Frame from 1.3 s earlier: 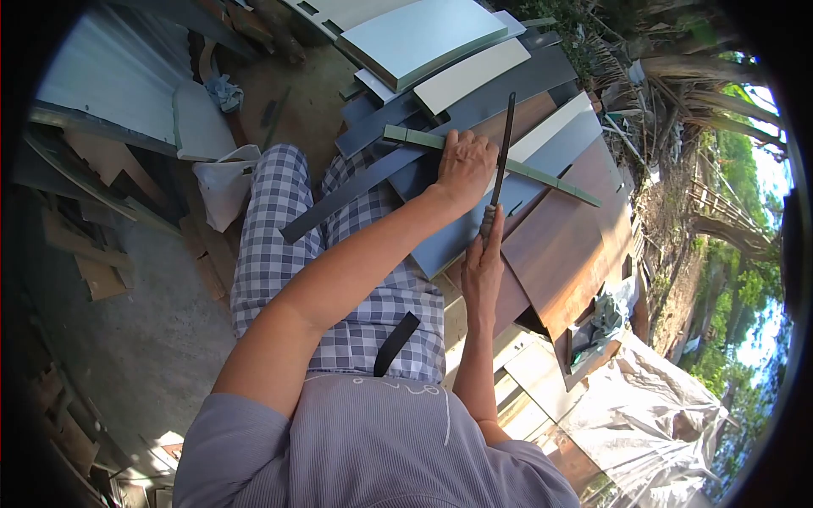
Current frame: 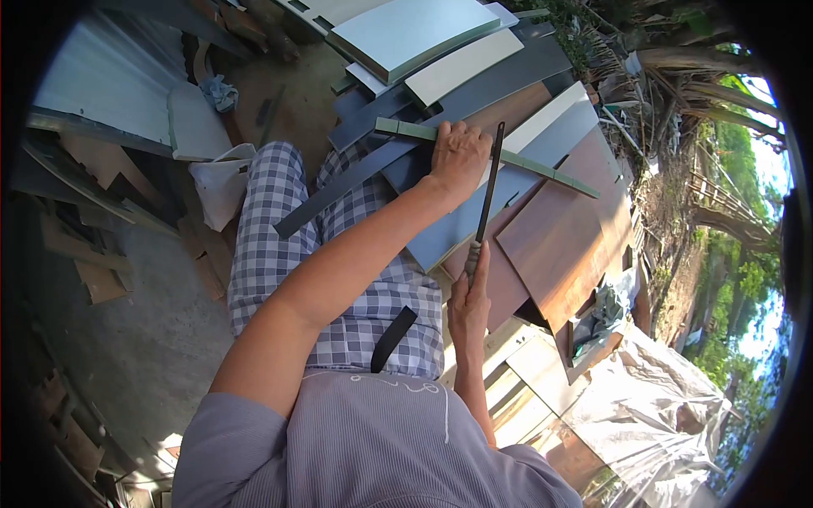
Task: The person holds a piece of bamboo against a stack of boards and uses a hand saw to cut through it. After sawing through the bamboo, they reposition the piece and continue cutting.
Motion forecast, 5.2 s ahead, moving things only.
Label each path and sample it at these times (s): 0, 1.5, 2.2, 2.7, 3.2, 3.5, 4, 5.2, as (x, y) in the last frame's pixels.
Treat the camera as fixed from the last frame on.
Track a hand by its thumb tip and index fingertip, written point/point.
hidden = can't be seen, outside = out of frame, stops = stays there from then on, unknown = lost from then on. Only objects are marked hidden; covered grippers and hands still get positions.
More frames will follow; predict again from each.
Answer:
hand saw with wrapped handle: (488, 199) (491, 178) (497, 146) (496, 150) (488, 193) (496, 151) (485, 198) (516, 188)
left hand: (477, 151)/(480, 150) (476, 148)/(479, 150) (477, 149)/(479, 150) (477, 149)/(478, 149) (478, 151)/(478, 150) (476, 150)/(478, 150) (476, 150)/(478, 150) (455, 165)/(475, 150)
right hand: (467, 274)/(488, 240) (468, 252)/(489, 221) (477, 217)/(500, 185) (474, 222)/(497, 189) (464, 268)/(487, 234) (475, 225)/(497, 190) (461, 269)/(484, 238) (478, 259)/(500, 238)

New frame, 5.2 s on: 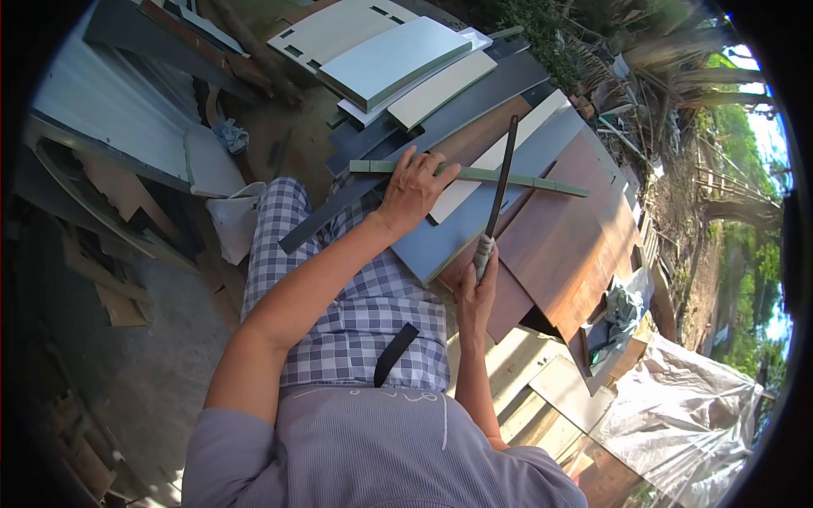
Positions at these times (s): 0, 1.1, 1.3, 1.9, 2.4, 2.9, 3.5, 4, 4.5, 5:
long green bamboo-like strip: (470, 174) (446, 151) (444, 150) (438, 149) stops
hand saw with wrapped handle: (499, 194) (489, 198) (474, 197) (475, 195) (469, 196) (469, 188) (470, 187) (469, 200) (467, 161) (467, 155)
left hand: (439, 180)/(455, 163) (460, 162)/(464, 140) (452, 156)/(453, 144) (452, 157)/(453, 145) stops
right hand: (471, 266)/(491, 244) (475, 268)/(495, 238) (465, 271)/(483, 239) (460, 271)/(479, 240) (455, 272)/(473, 243) (456, 264)/(473, 234) (464, 263)/(480, 228) (462, 275)/(477, 240) (464, 235)/(478, 198) (460, 229)/(475, 195)

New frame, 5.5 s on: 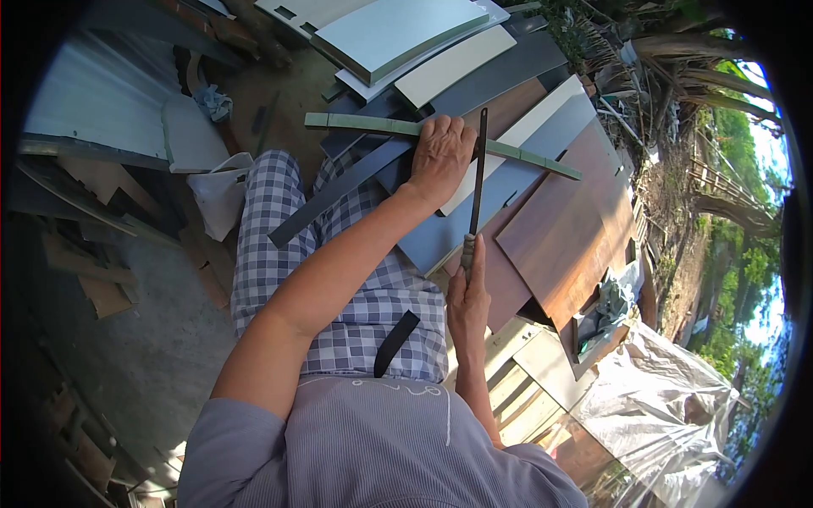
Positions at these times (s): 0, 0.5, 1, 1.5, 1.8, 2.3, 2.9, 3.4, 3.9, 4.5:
hand saw with wrapped handle: (479, 189) (480, 165) (481, 128) (478, 163) (480, 133) (480, 139) (476, 180) (477, 170) (481, 126) (479, 153)
right hand: (460, 270)/(480, 235) (463, 245)/(485, 209) (467, 207)/(488, 171) (462, 242)/(481, 207) (468, 212)/(488, 177) (464, 219)/(485, 183) (457, 258)/(477, 224) (460, 248)/(483, 214) (465, 206)/(485, 171) (463, 233)/(483, 198)

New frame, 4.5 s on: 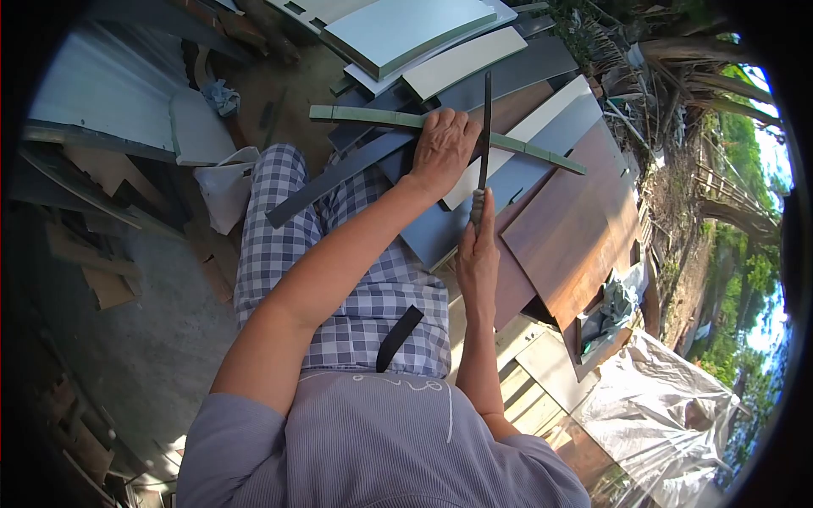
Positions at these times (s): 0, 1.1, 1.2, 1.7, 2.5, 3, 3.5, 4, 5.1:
hand saw with wrapped handle: (485, 149) (483, 157) (483, 182) (484, 149) (484, 173) (482, 193) (483, 185) (485, 145) (478, 176)
right hand: (469, 228)/(490, 193) (467, 238)/(487, 204) (466, 260)/(486, 225) (472, 228)/(492, 193) (465, 253)/(487, 217) (462, 274)/(485, 239) (465, 266)/(486, 232) (470, 224)/(492, 188) (460, 254)/(481, 219)

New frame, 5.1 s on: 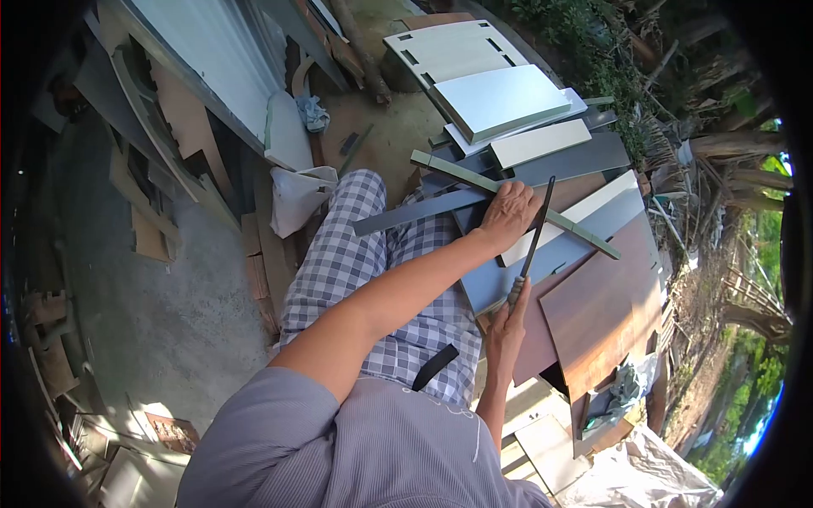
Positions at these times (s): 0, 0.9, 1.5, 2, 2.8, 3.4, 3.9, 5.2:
hand saw with wrapped handle: (535, 241) (534, 252) (534, 243) (536, 235) (535, 235) (533, 243) (541, 210) (542, 193)
right hand: (507, 304)/(530, 277) (504, 315)/(531, 289) (509, 309)/(531, 282) (510, 300)/(532, 274) (507, 297)/(529, 273) (505, 307)/(527, 283) (516, 275)/(537, 250) (525, 256)/(545, 230)

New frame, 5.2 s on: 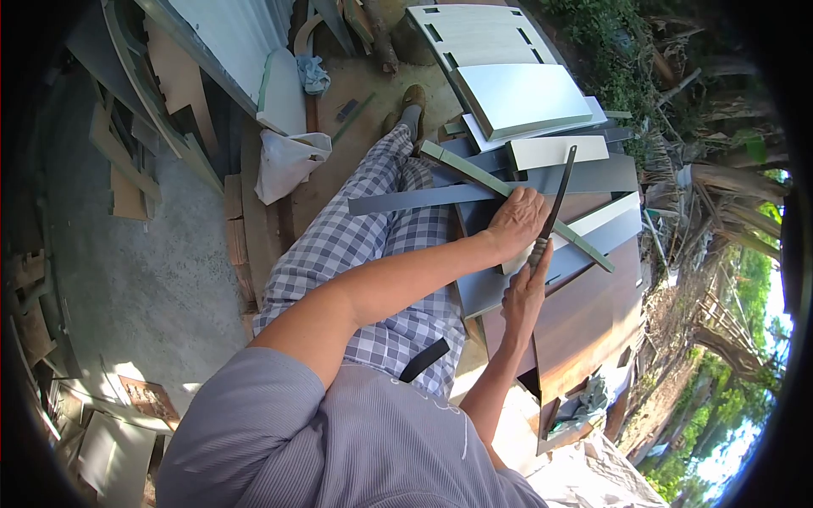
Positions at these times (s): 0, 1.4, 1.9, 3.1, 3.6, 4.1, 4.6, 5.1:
hand saw with wrapped handle: (555, 207) (554, 213) (535, 254) (559, 207) (545, 246) (541, 248) (548, 233) (536, 259)
right hand: (527, 269)/(551, 245) (521, 273)/(545, 250) (498, 312)/(525, 290) (529, 264)/(555, 243) (506, 302)/(536, 282) (503, 307)/(530, 286) (514, 292)/(540, 269) (501, 317)/(528, 296)

